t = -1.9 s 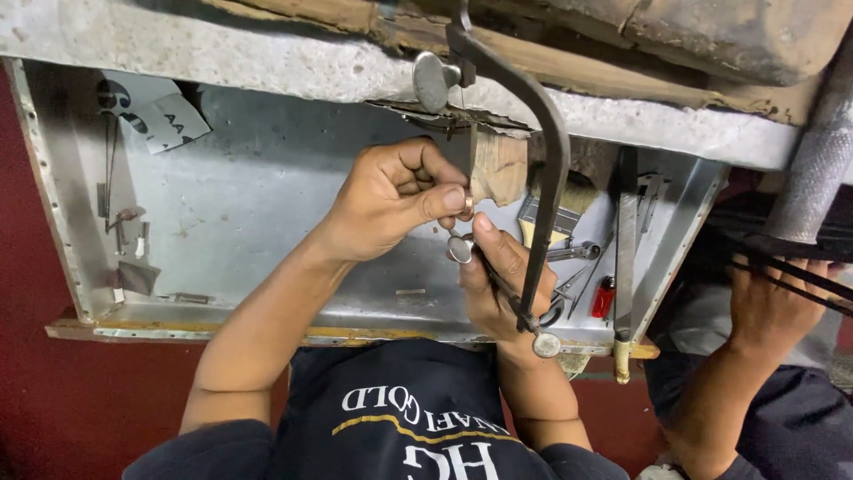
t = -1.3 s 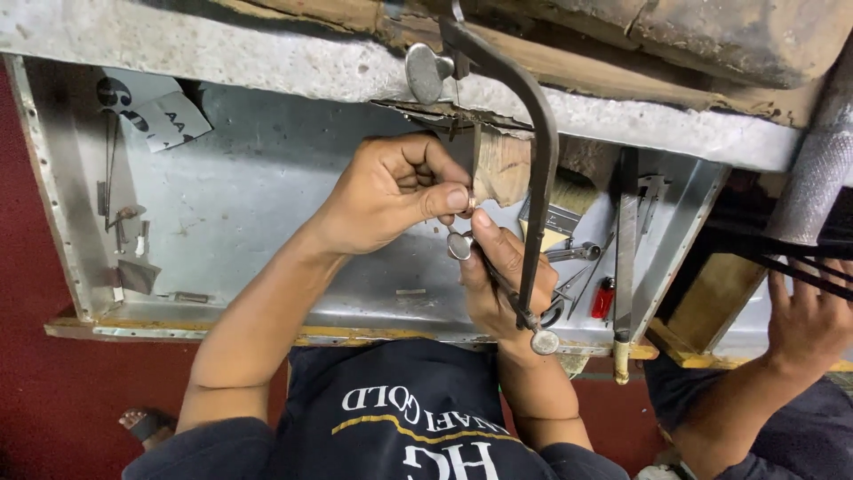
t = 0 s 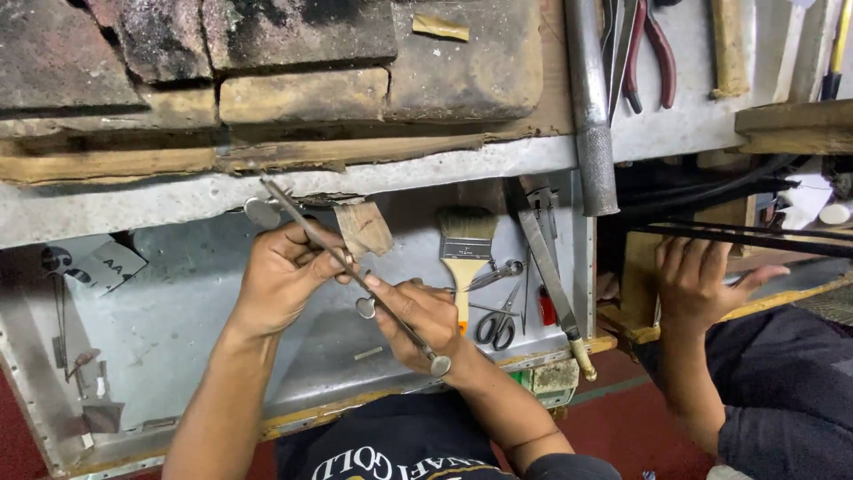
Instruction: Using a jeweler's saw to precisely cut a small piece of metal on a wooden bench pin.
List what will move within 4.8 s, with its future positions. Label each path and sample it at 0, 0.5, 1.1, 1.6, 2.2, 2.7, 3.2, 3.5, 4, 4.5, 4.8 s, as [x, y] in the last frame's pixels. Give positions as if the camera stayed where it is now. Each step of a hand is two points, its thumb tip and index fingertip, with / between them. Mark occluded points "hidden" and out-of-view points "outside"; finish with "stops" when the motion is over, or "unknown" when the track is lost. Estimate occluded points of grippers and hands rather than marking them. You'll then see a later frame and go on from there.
jeweler's saw: [349, 269] [406, 232] [408, 216] [395, 214] [393, 217] [426, 214] [397, 207] [395, 208] [407, 209] [425, 215] [412, 203]
right hand: [377, 306]/[365, 279] [394, 297]/[384, 264] [381, 299]/[374, 271] [372, 295]/[363, 268] [373, 298]/[365, 271] [383, 300]/[375, 276] [366, 293]/[359, 265] [366, 293]/[359, 264] [372, 295]/[363, 268] stops

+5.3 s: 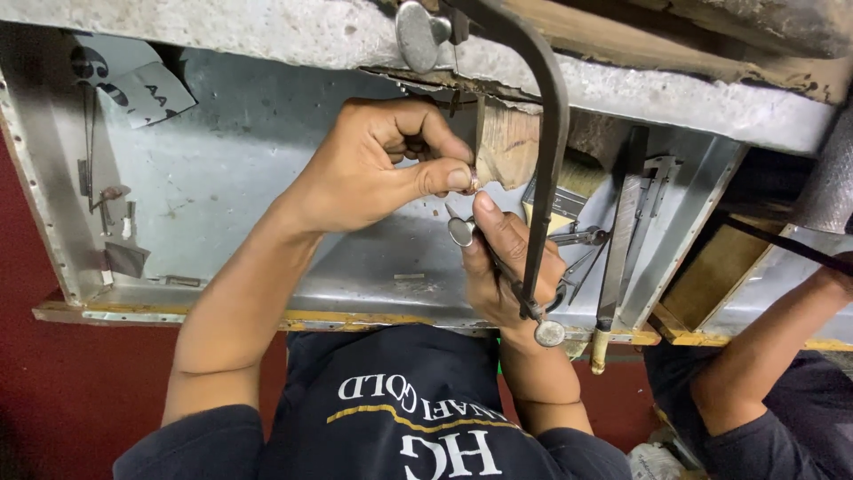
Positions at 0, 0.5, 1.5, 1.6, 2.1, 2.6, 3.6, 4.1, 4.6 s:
jeweler's saw: [554, 133] [550, 149] [493, 185] [466, 184] [556, 183] [543, 138] [554, 124] [562, 127] [661, 141]
left hand: [470, 176]/[470, 159] [467, 173]/[467, 158] [467, 172]/[464, 171] [461, 180]/[460, 170] [457, 158]/[457, 160] [471, 166]/[472, 157] stops
right hand: [476, 232]/[474, 194] [475, 241]/[473, 204] [494, 249]/[489, 198] [489, 254]/[481, 200] [502, 247]/[500, 201] [480, 230]/[476, 199] [479, 228]/[479, 193] [475, 235]/[477, 197] [472, 235]/[479, 179]

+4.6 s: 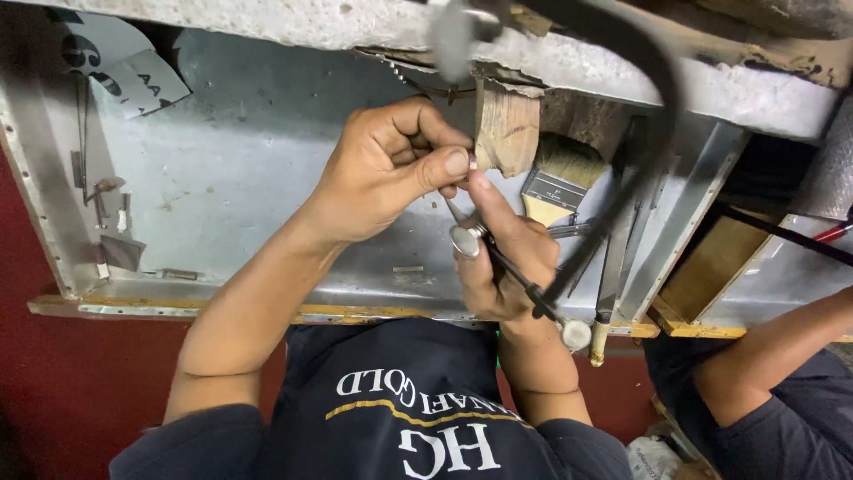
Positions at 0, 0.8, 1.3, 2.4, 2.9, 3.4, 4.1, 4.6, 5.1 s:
jeweler's saw: [660, 133] [573, 112] [557, 165] [572, 116] [580, 116] [578, 125] [549, 176] [546, 168] [545, 146]
right hand: [470, 229]/[477, 173] [466, 216]/[473, 181] [472, 235]/[475, 206] [466, 211]/[469, 178] [465, 212]/[468, 180] [467, 215]/[471, 186] [477, 242]/[477, 215] [477, 233]/[475, 201] [476, 226]/[472, 193]

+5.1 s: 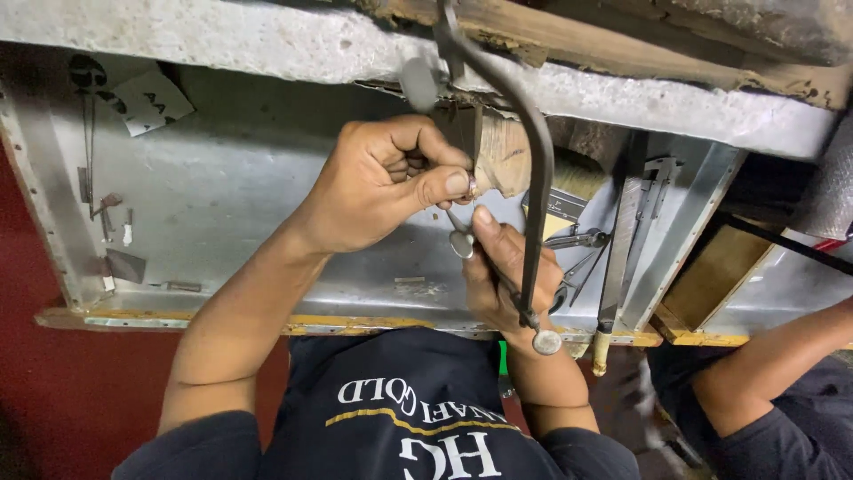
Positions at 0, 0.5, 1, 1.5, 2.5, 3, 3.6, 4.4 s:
jeweler's saw: [541, 163] [536, 146] [527, 163] [526, 176] [520, 152] [519, 155] [765, 172] [774, 175]
small metal ring: [471, 185] [469, 185] [469, 185] [470, 185] [469, 185] [469, 184] [484, 255] [480, 274]
left hand: [465, 179]/[468, 170] [461, 179]/[464, 168] [464, 176]/[464, 167] [464, 170]/[465, 162] [468, 173]/[467, 162] [465, 174]/[465, 164] [467, 260]/[469, 248] [466, 281]/[472, 244]
right hand: [474, 240]/[470, 208] [476, 233]/[470, 201] [478, 245]/[470, 212] [478, 249]/[470, 216] [477, 239]/[467, 210] [476, 241]/[467, 207] [492, 250]/[522, 214] [482, 276]/[486, 273]

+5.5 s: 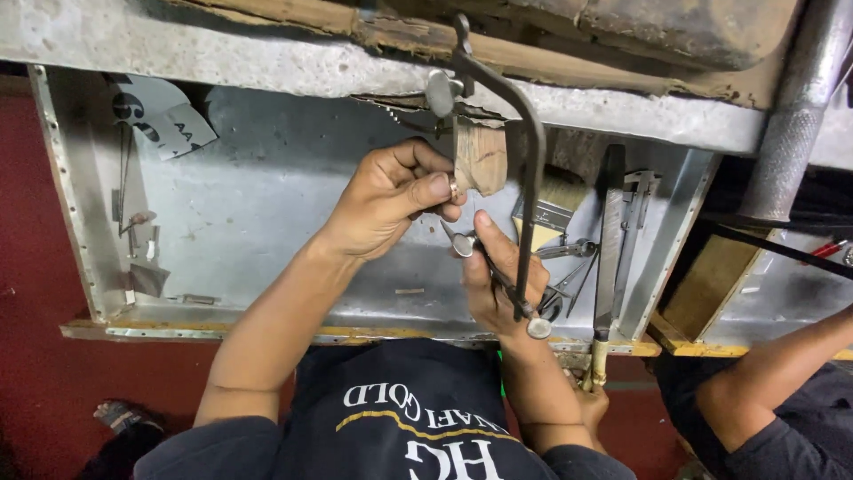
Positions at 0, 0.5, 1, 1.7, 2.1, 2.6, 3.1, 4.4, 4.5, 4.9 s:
jeweler's saw: [536, 160] [503, 159] [528, 147] [530, 184] [530, 160] [519, 185] [514, 201] [503, 175] [501, 200] [502, 198]
right hand: [473, 249]/[480, 213] [464, 242]/[459, 210] [462, 242]/[462, 208] [464, 250]/[463, 220] [458, 241]/[460, 213] [464, 251]/[463, 221] [468, 256]/[465, 227] [468, 249]/[461, 219] [472, 262]/[467, 233] [471, 261]/[468, 233]

